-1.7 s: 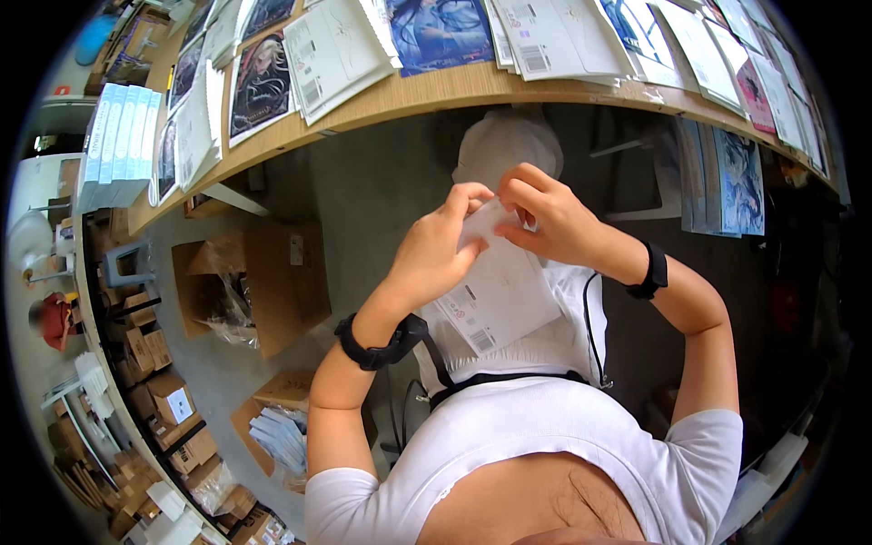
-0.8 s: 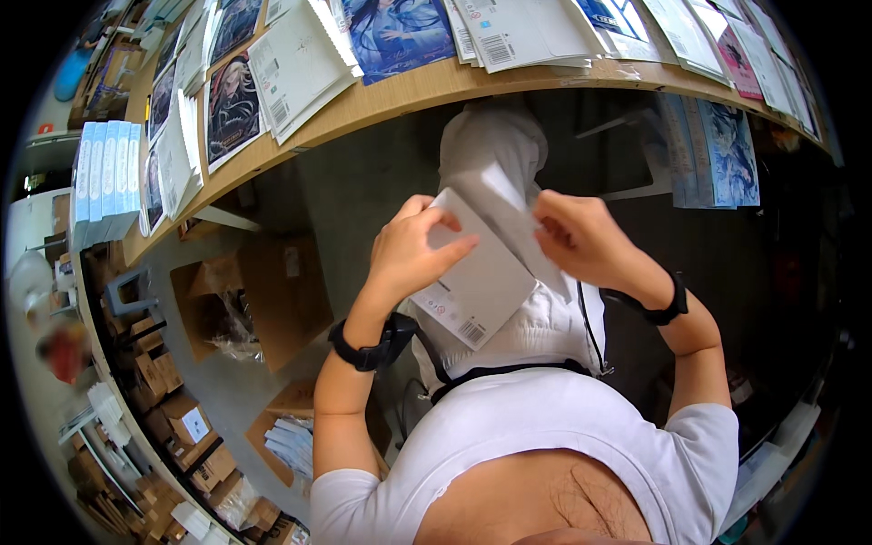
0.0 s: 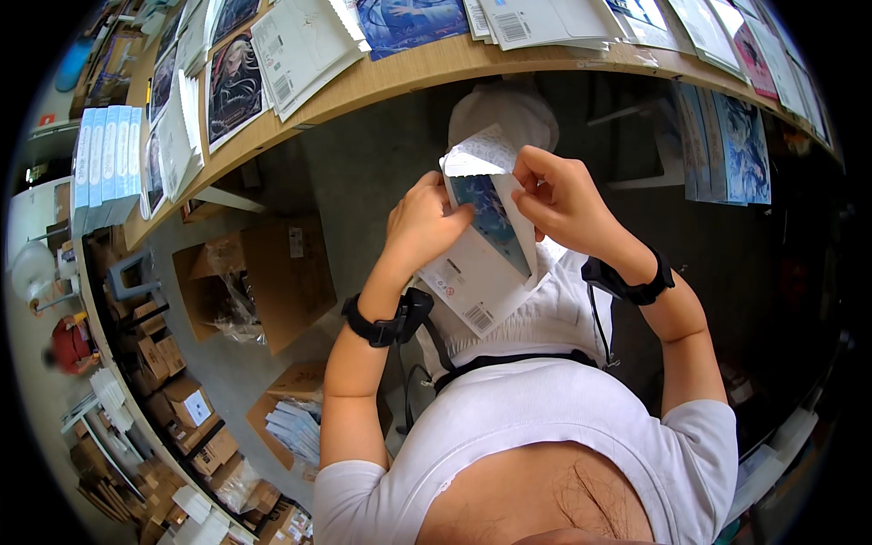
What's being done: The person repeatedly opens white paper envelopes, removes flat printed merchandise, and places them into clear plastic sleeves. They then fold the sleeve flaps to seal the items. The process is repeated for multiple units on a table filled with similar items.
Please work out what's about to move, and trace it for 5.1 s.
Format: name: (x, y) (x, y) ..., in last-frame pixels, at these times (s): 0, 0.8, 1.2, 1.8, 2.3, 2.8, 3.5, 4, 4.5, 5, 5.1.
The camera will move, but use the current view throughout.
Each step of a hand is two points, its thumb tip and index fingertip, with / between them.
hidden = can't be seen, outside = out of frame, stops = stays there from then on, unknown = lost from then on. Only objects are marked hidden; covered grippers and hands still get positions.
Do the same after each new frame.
stack of white envelopes: (470, 283) (467, 276) (470, 276) (463, 272) (489, 270) (506, 279) (498, 274) (509, 272) (527, 220) (522, 216) (521, 216)
white envelope with teal-blue card: (493, 207) (481, 180) (484, 190) (488, 193) (504, 184) (539, 204) (534, 188) (531, 194) hidden hidden hidden
left hand: (469, 206)/(458, 202) (456, 213)/(449, 185) (464, 213)/(450, 188) (458, 215)/(448, 187) (483, 206)/(475, 176) (519, 200)/(510, 188) (495, 194)/(493, 196) (499, 203)/(496, 206) (507, 184)/(513, 180) (480, 180)/(481, 166) (480, 177)/(481, 165)
right hand: (519, 194)/(529, 192) (512, 217)/(509, 208) (504, 237)/(501, 217) (505, 245)/(496, 223) (561, 211)/(557, 190) (587, 197)/(572, 164) (602, 184)/(572, 178) (607, 236)/(601, 243) unknown

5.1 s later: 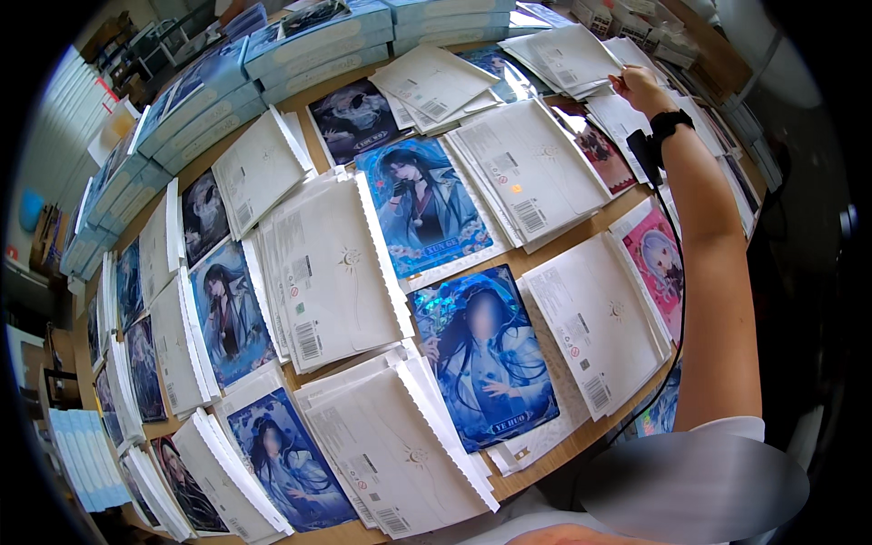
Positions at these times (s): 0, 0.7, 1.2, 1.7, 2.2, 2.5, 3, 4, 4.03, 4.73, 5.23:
stack of white envelopes: (454, 537) (448, 533) outside outside outside outside outside outside outside outside outside
white envelope with teal-blue card: (572, 57) (541, 62) hidden hidden hidden hidden hidden hidden hidden hidden hidden
left hand: (414, 498)/(412, 480) (418, 522)/(432, 502) (391, 544)/(375, 523) outside outside outside outside outside outside outside outside
right hand: (618, 72)/(613, 68) (607, 69)/(598, 60) (647, 249)/(629, 199) outside outside outside outside outside outside outside outside

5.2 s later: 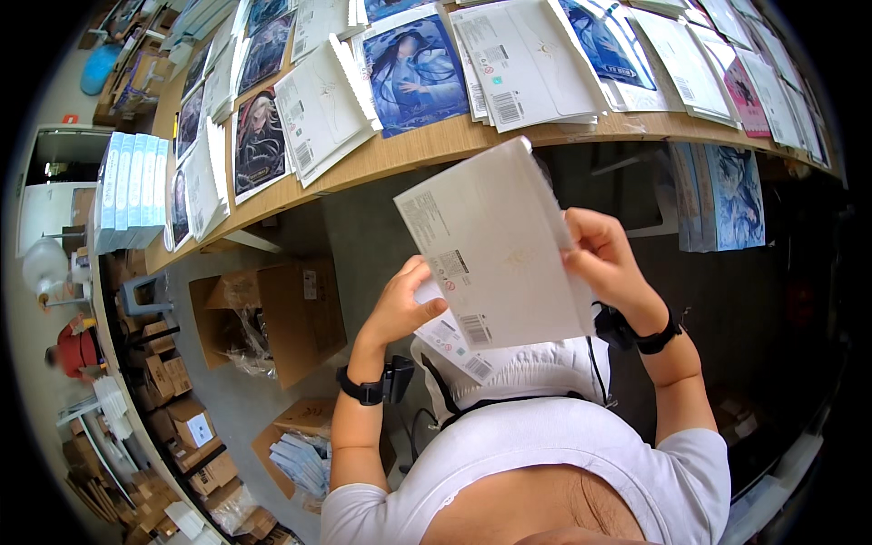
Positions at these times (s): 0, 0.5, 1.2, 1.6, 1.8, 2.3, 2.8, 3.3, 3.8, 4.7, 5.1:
stack of white envelopes: (463, 347) (469, 335) (480, 335) (480, 318) (478, 319) (486, 332) (488, 333) (485, 328) (467, 317) (478, 340) (475, 346)
white envelope with dark blue card: (497, 248) (441, 266) (491, 224) (528, 61) stops
white envelope with green card: hidden hidden hidden hidden hidden (490, 323) (492, 326) (489, 318) (555, 275) (493, 278) (493, 279)
left hand: (454, 304)/(447, 268) (458, 293)/(458, 271) (450, 296)/(446, 288) (444, 296)/(441, 255) (440, 293)/(440, 257) (455, 288)/(457, 263) (453, 293)/(452, 259) (450, 300)/(458, 265) (433, 292)/(437, 254) (474, 288)/(466, 270) (468, 283)/(461, 268)
right hand: (558, 257)/(584, 256) (496, 306)/(493, 299) (546, 216)/(563, 214) (566, 50)/(574, 18) (566, 47)/(565, 14) (489, 290)/(472, 274) (483, 284)/(477, 272) (512, 284)/(504, 258) (605, 276)/(574, 224) (514, 295)/(481, 239) (517, 289)/(487, 226)

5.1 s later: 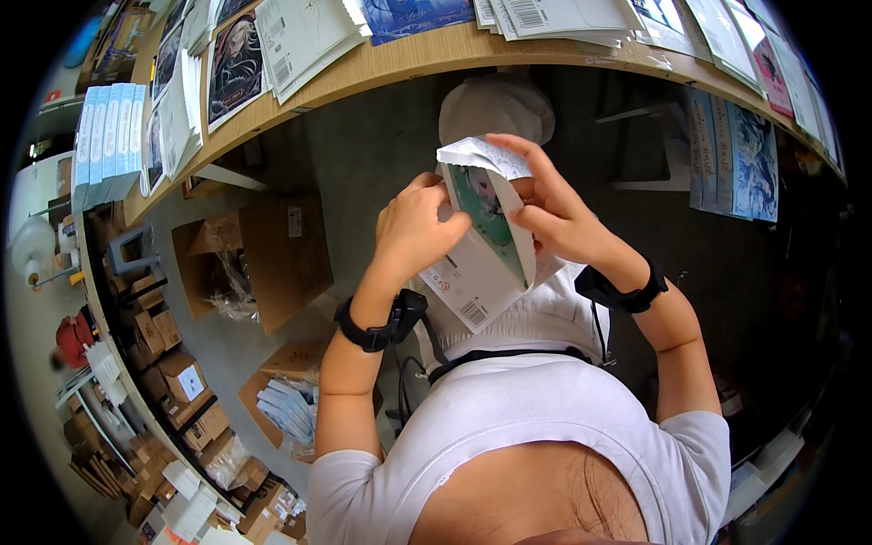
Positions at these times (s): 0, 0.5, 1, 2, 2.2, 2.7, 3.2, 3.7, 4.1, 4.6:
stack of white envelopes: (467, 283) (465, 281) (464, 266) (485, 306) (535, 249) (611, 221) (593, 221) (575, 221) (559, 221) (539, 260)
white envelope with green card: (490, 211) (476, 207) (507, 187) (524, 219) (695, 173) hidden hidden hidden hidden hidden
left hand: (462, 212)/(454, 196) (457, 212)/(444, 199) (428, 222)/(434, 196) (481, 250)/(490, 231) (510, 207)/(542, 201) (579, 182)/(603, 185) unknown
right hand: (520, 220)/(487, 146) (511, 224)/(478, 154) (587, 205)/(555, 124) (630, 264)/(631, 259) (771, 241)/(762, 228) unknown

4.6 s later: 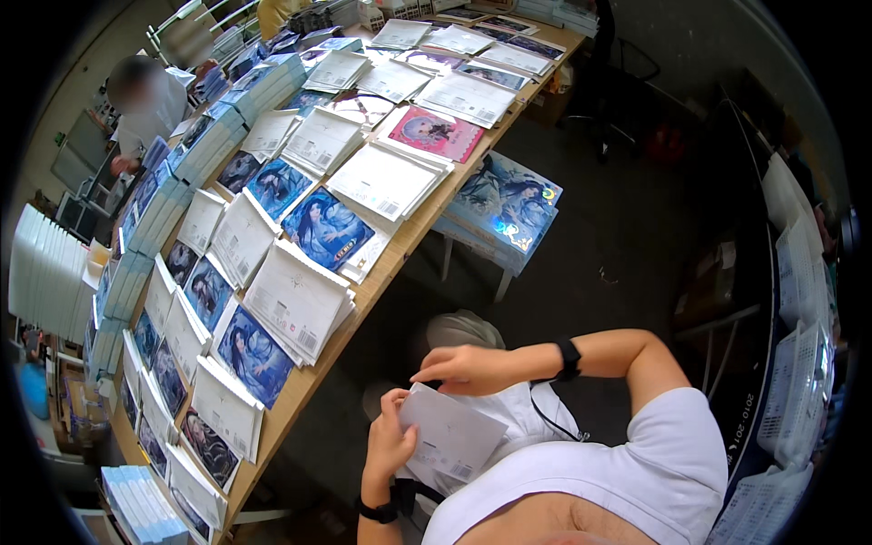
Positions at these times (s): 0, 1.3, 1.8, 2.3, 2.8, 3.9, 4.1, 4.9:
stack of white envelopes: (450, 433) (452, 454) (445, 450) (443, 444) (435, 444) (440, 460) (439, 464) (445, 460)
white envelope with black card: hidden (452, 449) (445, 445) (442, 439) (438, 439) (416, 409) (422, 416) (413, 407)
left hand: (414, 424)/(402, 394) (407, 430)/(402, 423) (411, 432)/(403, 422) (412, 433)/(404, 420) (399, 439)/(387, 415) (429, 414)/(404, 407) (425, 415)/(407, 411) (408, 419)/(402, 414)
right hand: (445, 388)/(418, 379) (414, 421)/(410, 411) (408, 416)/(404, 404) (431, 409)/(404, 395) (470, 423)/(452, 414) (440, 425)/(395, 396) (444, 424)/(398, 394) (442, 402)/(401, 371)

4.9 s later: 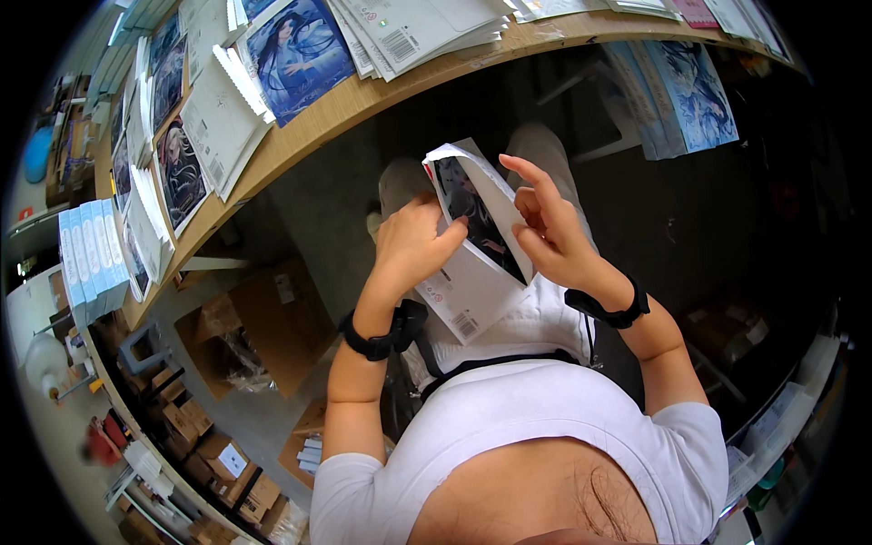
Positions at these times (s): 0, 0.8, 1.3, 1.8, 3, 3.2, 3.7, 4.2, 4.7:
stack of white envelopes: (470, 297) (466, 283) (461, 283) (466, 290) (467, 278) (467, 279) (463, 282) (464, 289) (450, 301)
white envelope with black card: (480, 211) (463, 176) (446, 189) (440, 192) (438, 184) (438, 184) (438, 190) (430, 197) (427, 226)
left hand: (461, 222)/(450, 210) (448, 215)/(437, 217) (440, 212)/(436, 197) (430, 213)/(434, 204) (450, 213)/(444, 206) (450, 217)/(442, 204) (443, 214)/(438, 201) (426, 213)/(429, 214) (398, 252)/(399, 230)
right hand: (524, 229)/(505, 158) (503, 221)/(462, 193) (507, 193)/(462, 171) (495, 187)/(455, 165) (491, 210)/(454, 194) (488, 213)/(451, 197) (491, 198)/(455, 184) (478, 190)/(451, 176) (472, 199)/(446, 192)

